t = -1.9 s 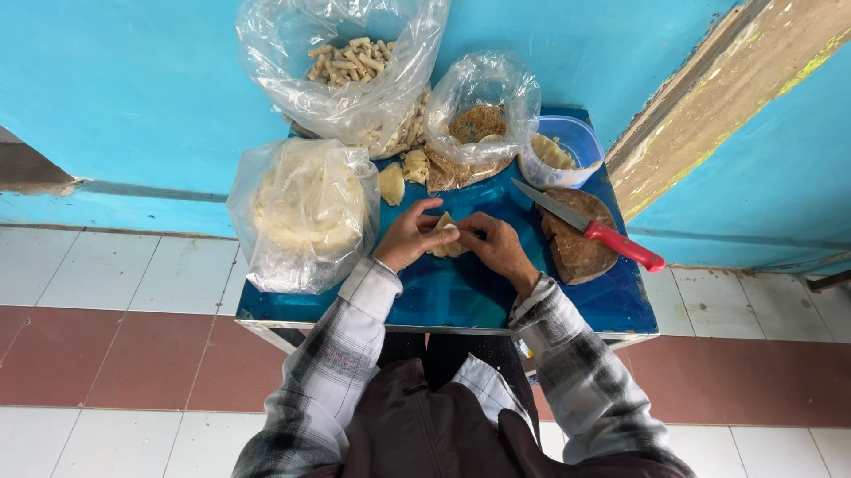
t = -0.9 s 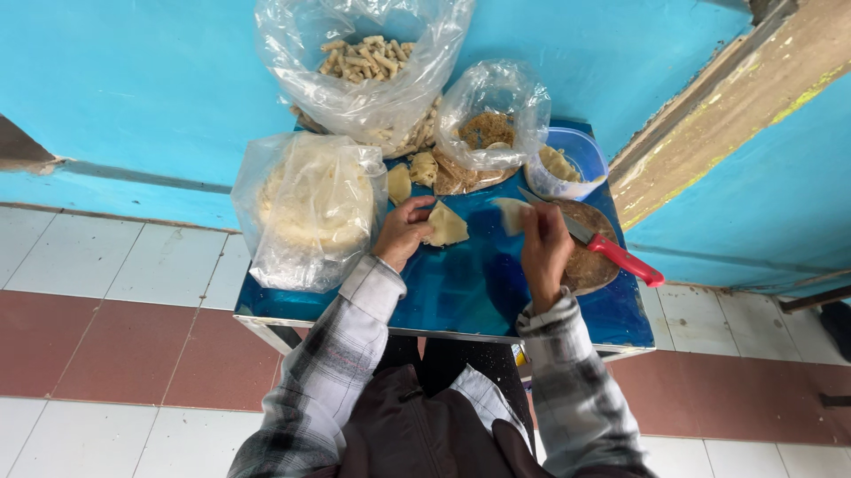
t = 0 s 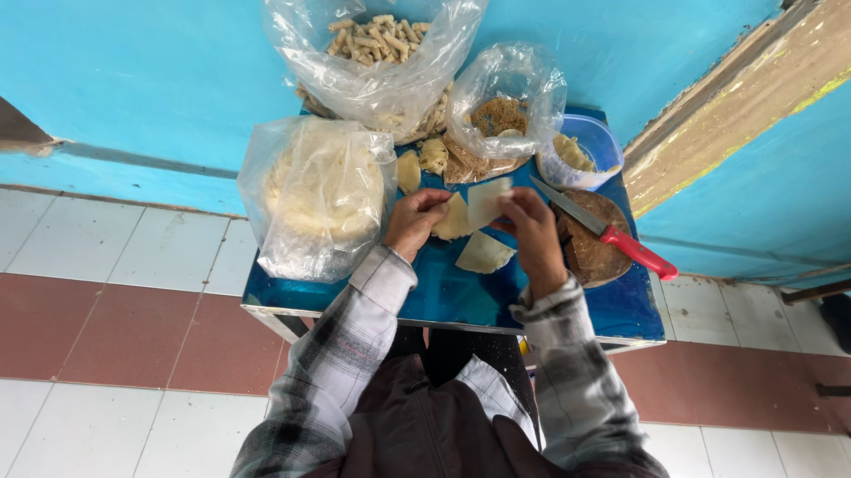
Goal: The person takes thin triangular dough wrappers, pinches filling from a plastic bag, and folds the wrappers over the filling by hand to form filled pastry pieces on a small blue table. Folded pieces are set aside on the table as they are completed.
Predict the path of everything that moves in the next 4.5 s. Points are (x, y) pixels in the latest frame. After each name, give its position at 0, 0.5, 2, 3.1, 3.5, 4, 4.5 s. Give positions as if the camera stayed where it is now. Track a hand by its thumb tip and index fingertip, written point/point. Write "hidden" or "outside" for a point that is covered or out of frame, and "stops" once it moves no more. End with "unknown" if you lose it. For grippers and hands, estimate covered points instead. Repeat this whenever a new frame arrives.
stack of triangular dough wrappers: (452, 218) (453, 216) (463, 227) (454, 220) (454, 221) (455, 226) (474, 232)
thin dough wrapper: (488, 202) (490, 254) (482, 266) hidden hidden hidden hidden
thin dough wrapper: hidden hidden (499, 223) (491, 254) (491, 254) hidden hidden
thin dough wrapper: hidden hidden hidden (531, 219) (492, 271) (530, 249) hidden
left hand: (452, 201)/(455, 192) (448, 202)/(451, 193) (450, 226)/(465, 202) (450, 213)/(455, 193) (453, 215)/(458, 194) (450, 214)/(446, 209) (455, 241)/(467, 199)
right hand: (507, 201)/(503, 197) (494, 277)/(486, 266) (521, 216)/(512, 217) (536, 216)/(531, 215) (490, 297)/(490, 286) (536, 247)/(537, 243) (479, 255)/(483, 240)

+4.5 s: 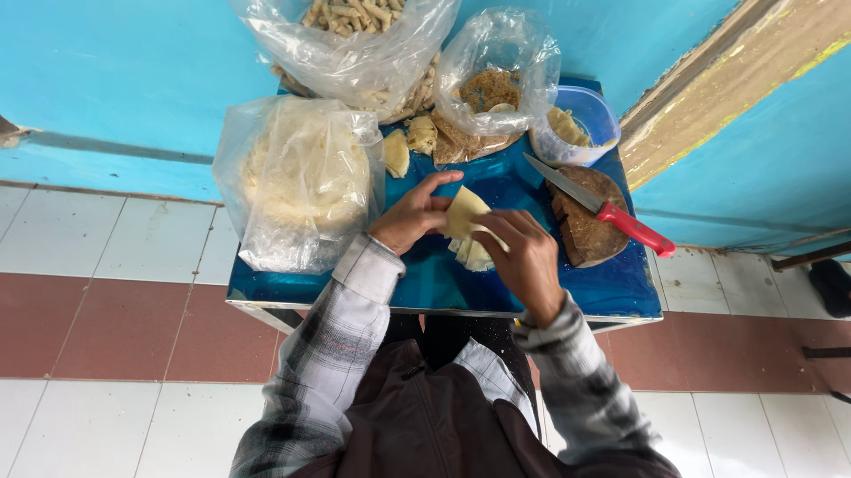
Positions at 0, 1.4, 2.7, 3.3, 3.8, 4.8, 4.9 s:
stack of triangular dough wrappers: (465, 214) (445, 199) (426, 200) stops
thin dough wrapper: hidden (522, 202) (532, 248) (489, 243) (478, 240) stops
thin dough wrapper: hidden hidden hidden (433, 242) (429, 251) (423, 240) (420, 254)
left hand: (447, 222)/(458, 178) (436, 199)/(437, 170) (478, 264)/(477, 258) (421, 226)/(420, 224) (427, 243)/(431, 242) (411, 251)/(416, 241) (404, 278)/(412, 267)
right hand: (472, 238)/(476, 221) (539, 196)/(534, 192) (548, 242)/(544, 237) (488, 267)/(484, 259) (457, 282)/(467, 249) (439, 255)/(436, 238) (445, 274)/(435, 259)

